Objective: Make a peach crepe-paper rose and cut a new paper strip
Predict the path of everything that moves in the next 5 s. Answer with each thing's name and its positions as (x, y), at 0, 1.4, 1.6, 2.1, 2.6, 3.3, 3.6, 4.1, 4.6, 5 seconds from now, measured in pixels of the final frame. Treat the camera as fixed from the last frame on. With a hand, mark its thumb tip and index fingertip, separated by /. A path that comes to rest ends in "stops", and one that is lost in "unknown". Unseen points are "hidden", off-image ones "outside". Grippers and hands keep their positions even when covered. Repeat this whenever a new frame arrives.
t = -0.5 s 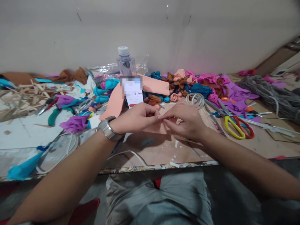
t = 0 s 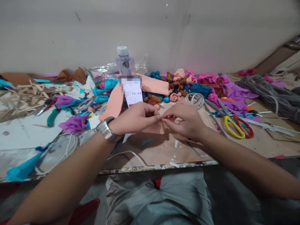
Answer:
peach crepe-paper strip: (157, 128) (164, 126) (164, 126) (165, 124) (162, 121) (162, 124) (161, 126) (158, 126) (161, 128) (160, 129)
left hand: (163, 118)/(159, 124) (162, 119)/(158, 121) (162, 118)/(159, 121) (162, 119)/(159, 121) (150, 114)/(152, 118) (155, 119)/(150, 123) (155, 121)/(151, 125) (145, 117)/(147, 121) (156, 120)/(153, 123) (157, 122)/(154, 126)
right hand: (165, 119)/(162, 119) (166, 118)/(165, 119) (166, 118)/(165, 119) (171, 117)/(169, 119) (173, 114)/(170, 116) (171, 116)/(169, 118) (165, 119)/(163, 119) (164, 120)/(163, 122) (160, 120)/(159, 122) (160, 121)/(159, 123)

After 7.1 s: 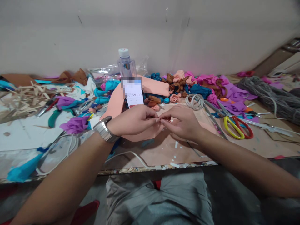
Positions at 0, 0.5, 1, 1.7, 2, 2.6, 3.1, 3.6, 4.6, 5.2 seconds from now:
peach crepe-paper strip: (157, 129) (157, 128) (156, 126) (157, 124) (158, 127) (158, 130) (158, 129) (157, 129) (161, 128) (164, 127)
left hand: (161, 120)/(159, 127) (160, 122)/(155, 125) (148, 119)/(140, 125) unknown
right hand: (163, 121)/(160, 120) (162, 121)/(161, 123) (163, 120)/(164, 122) (166, 118)/(166, 120) (164, 120)/(164, 122) (163, 122)/(162, 123) (164, 123)/(163, 123) (163, 123)/(161, 123) (164, 121)/(162, 122) (167, 119)/(166, 122)

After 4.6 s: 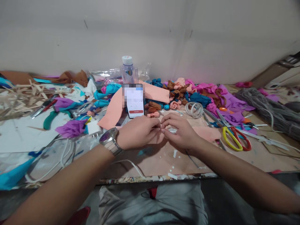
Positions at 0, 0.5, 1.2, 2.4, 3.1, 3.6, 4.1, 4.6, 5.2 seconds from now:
right hand: (164, 130)/(162, 130) (167, 128)/(166, 131) (168, 128)/(167, 131) (168, 124)/(167, 127) (165, 128)/(163, 128) (163, 129)/(163, 130) stops

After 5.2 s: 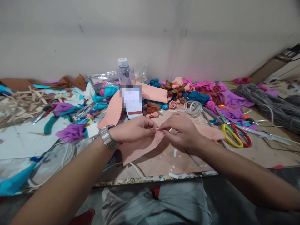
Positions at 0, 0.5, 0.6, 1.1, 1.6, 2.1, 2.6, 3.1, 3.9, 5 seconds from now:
peach crepe-paper strip: (157, 137) (157, 138) (157, 138) (158, 136) (160, 136) (162, 134) stops
left hand: (158, 132)/(159, 137) (163, 129)/(159, 138) (163, 130)/(159, 138) (160, 130)/(158, 137) (161, 131)/(158, 136) (160, 129)/(156, 135) (161, 130)/(155, 134) (161, 130)/(158, 134) (158, 129)/(156, 132) (154, 132)/(152, 134)
right hand: (163, 130)/(160, 131) (163, 130)/(160, 131) (162, 131)/(160, 131) (162, 131)/(161, 131) (162, 130)/(160, 131) (165, 129)/(163, 132) (164, 129)/(163, 131) (166, 129)/(164, 131) (168, 128)/(166, 129) (171, 126)/(169, 128)

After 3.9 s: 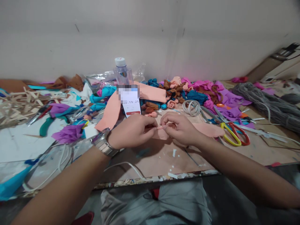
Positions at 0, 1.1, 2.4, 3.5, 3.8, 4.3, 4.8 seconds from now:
left hand: (156, 130)/(155, 132) (153, 132)/(150, 135) (160, 132)/(155, 137) (157, 134)/(155, 138) (157, 134)/(156, 138) (157, 130)/(158, 137) (158, 128)/(158, 136)
right hand: (166, 127)/(164, 129) (169, 126)/(167, 127) (167, 129)/(163, 131) (161, 131)/(158, 131) stops

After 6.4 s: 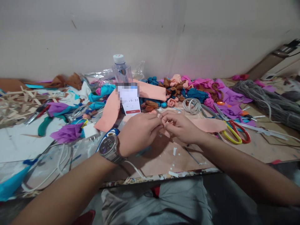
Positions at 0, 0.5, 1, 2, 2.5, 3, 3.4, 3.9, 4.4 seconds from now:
left hand: (160, 126)/(159, 128) (158, 125)/(157, 129) (160, 127)/(158, 130) (160, 130)/(155, 133) (150, 127)/(142, 131) (159, 128)/(153, 133) (162, 130)/(155, 135) stops
right hand: (165, 125)/(165, 129) (163, 124)/(163, 126) (164, 126)/(163, 128) (163, 125)/(163, 128) (167, 121)/(167, 124) (164, 124)/(162, 126) (161, 127)/(161, 129) stops

